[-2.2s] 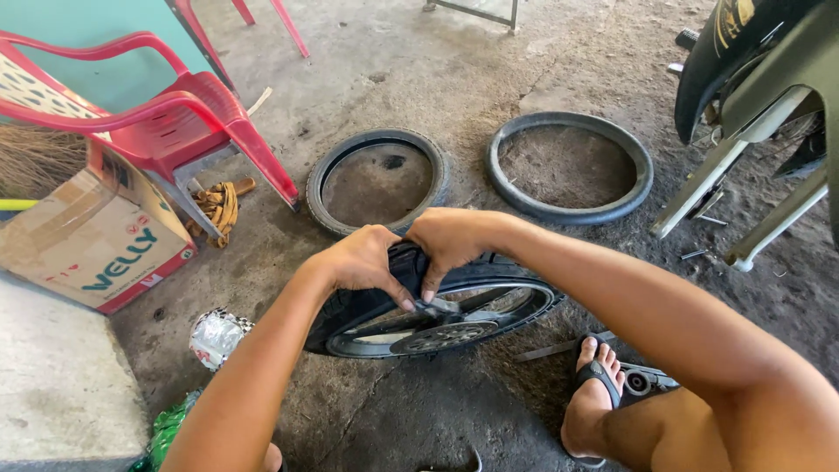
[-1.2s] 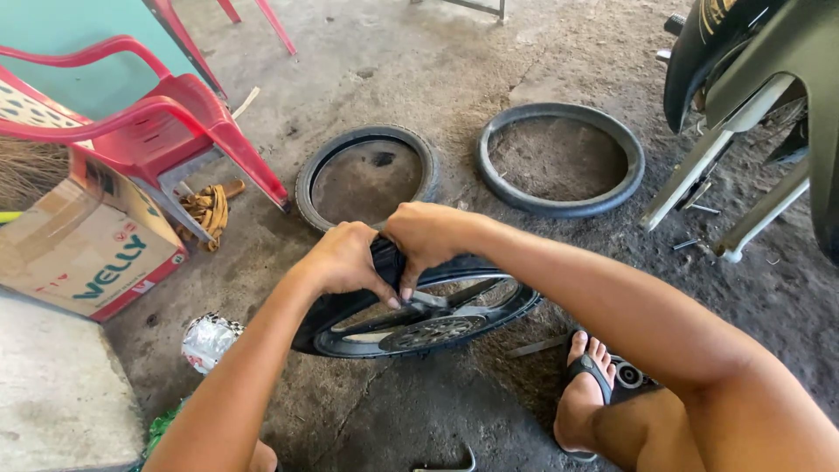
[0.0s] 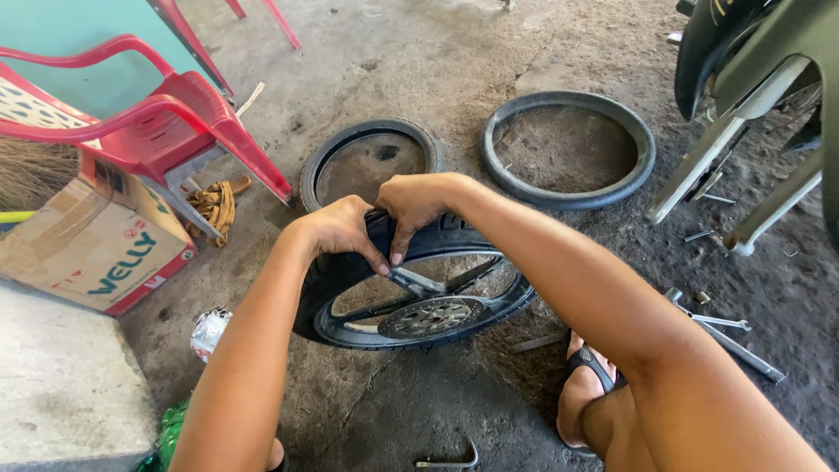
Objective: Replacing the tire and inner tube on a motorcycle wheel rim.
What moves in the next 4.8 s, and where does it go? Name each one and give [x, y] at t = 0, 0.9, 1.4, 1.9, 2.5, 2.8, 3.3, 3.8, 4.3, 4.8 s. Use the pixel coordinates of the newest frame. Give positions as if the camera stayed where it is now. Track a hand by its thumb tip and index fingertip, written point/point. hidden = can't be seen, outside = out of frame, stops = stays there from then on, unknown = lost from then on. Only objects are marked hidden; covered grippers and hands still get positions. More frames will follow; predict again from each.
motorcycle wheel with black tire and brake disc: [419, 291] [428, 292] [423, 310] [427, 306] [435, 318] [437, 309] [434, 302] [431, 292] [408, 293] [386, 339]
left hand: [378, 275]/[381, 248] [362, 286]/[337, 242] [361, 319]/[361, 298] [387, 309]/[350, 269] [399, 329]/[369, 277] [396, 311]/[365, 253] [398, 266]/[374, 257] [399, 265]/[363, 250] [384, 267]/[325, 245] [307, 362]/[264, 377]
right hand: [403, 263]/[395, 231] [419, 266]/[397, 218] [418, 290]/[418, 238] [430, 278]/[393, 226] [455, 294]/[427, 238] [445, 281]/[424, 227] [437, 258]/[428, 192] [426, 243]/[445, 162] [463, 385]/[429, 389] [483, 356]/[487, 373]

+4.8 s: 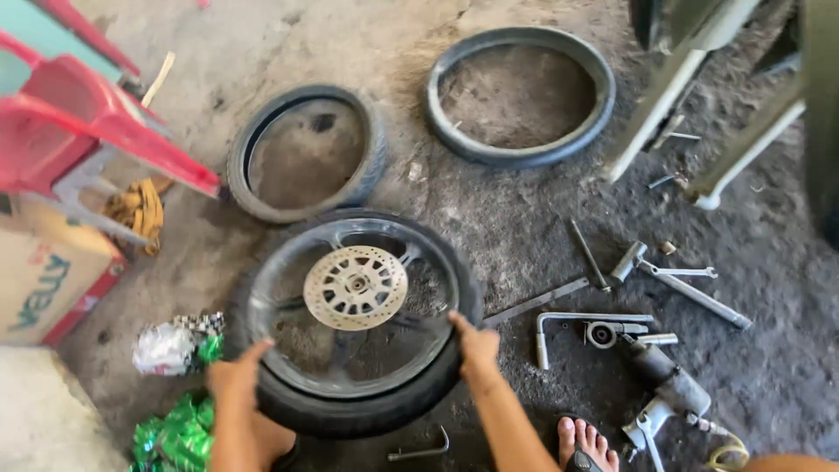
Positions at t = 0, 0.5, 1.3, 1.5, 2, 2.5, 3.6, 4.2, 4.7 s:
motorcycle wheel with black tire and brake disc: [354, 308] [409, 301] [396, 296] [407, 290] [393, 298] [400, 295] [387, 299] [398, 293] [403, 292]
bent metal wrench with flat end: outside outside outside outside outside outside [410, 301] [437, 323] [430, 327]
left hand: [269, 344]/[228, 364] [357, 364]/[346, 396] [419, 344]/[419, 336] [452, 346]/[454, 340] [455, 345]/[454, 343] [458, 344]/[455, 342] [435, 297]/[460, 308] [450, 326]/[458, 321] [453, 346]/[463, 340]
right hand: [452, 315]/[460, 329] [490, 291]/[515, 290] [464, 378]/[480, 389] [482, 347]/[502, 354] [535, 349]/[538, 357] outside [464, 322]/[463, 309] [482, 349]/[479, 342] [476, 353]/[482, 347]

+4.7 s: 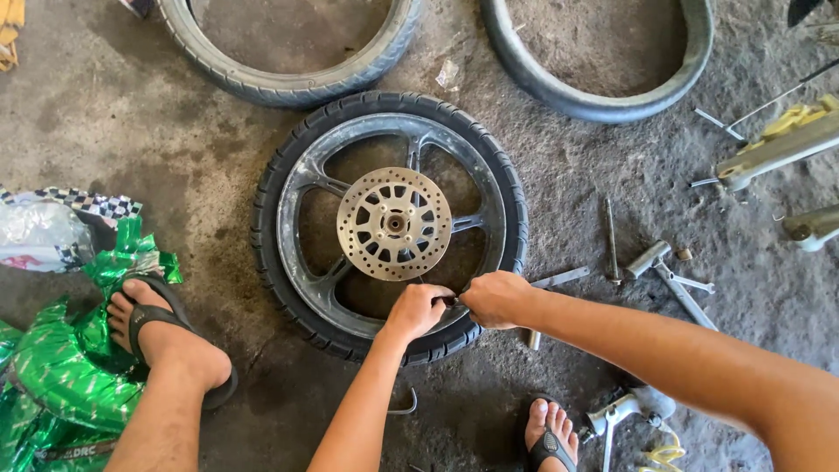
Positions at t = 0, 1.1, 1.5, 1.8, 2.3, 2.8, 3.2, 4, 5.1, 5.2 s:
right hand: [474, 317]/[478, 308] [475, 309]/[467, 299] [482, 305]/[466, 297] [480, 301]/[475, 301] [487, 331]/[462, 297] [480, 307]/[455, 297] [476, 325]/[459, 295] [475, 328]/[460, 295] [564, 361]/[527, 328] [563, 363]/[526, 331]

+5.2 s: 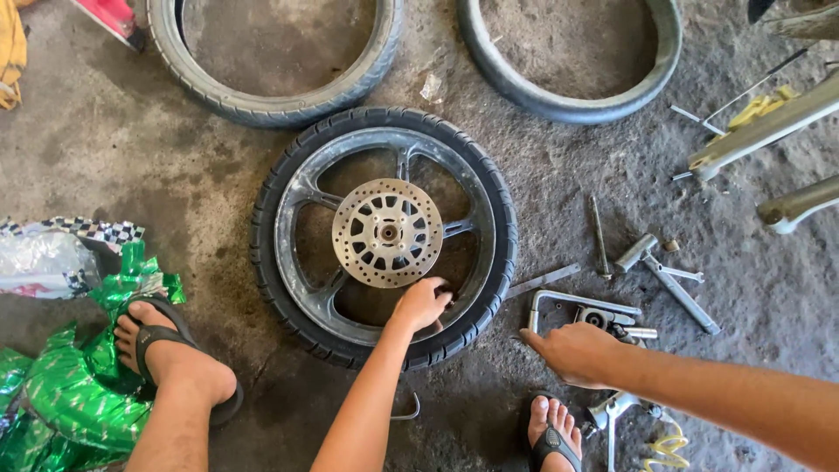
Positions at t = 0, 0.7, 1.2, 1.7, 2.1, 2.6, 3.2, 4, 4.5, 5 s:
motorcycle wheel with black tire and brake disc: [385, 237] [388, 239] [387, 237] [382, 248] [384, 217] [363, 212] [386, 245] [372, 236] stops
bent metal wrench with flat end: hidden [521, 314] [545, 256] [513, 268] stops
yellow coiled air hose: [669, 447] [669, 447] [669, 447] [669, 447] [669, 447] outside [591, 471] [521, 360] [512, 364] [512, 362]
left hand: [451, 298]/[450, 294] [458, 299]/[449, 299] [452, 298]/[446, 288] [444, 315]/[449, 300] [421, 290]/[423, 281] [402, 283]/[398, 272] [477, 340]/[451, 294] [423, 371]/[399, 298] stops
right hand: [561, 360]/[524, 330] [541, 316]/[535, 307] [550, 269]/[557, 268] [606, 303]/[610, 288] [662, 458]/[668, 451] [650, 404]/[654, 389] [628, 384]/[635, 379] [439, 310]/[449, 295] [418, 311]/[400, 296] [421, 302]/[398, 293]

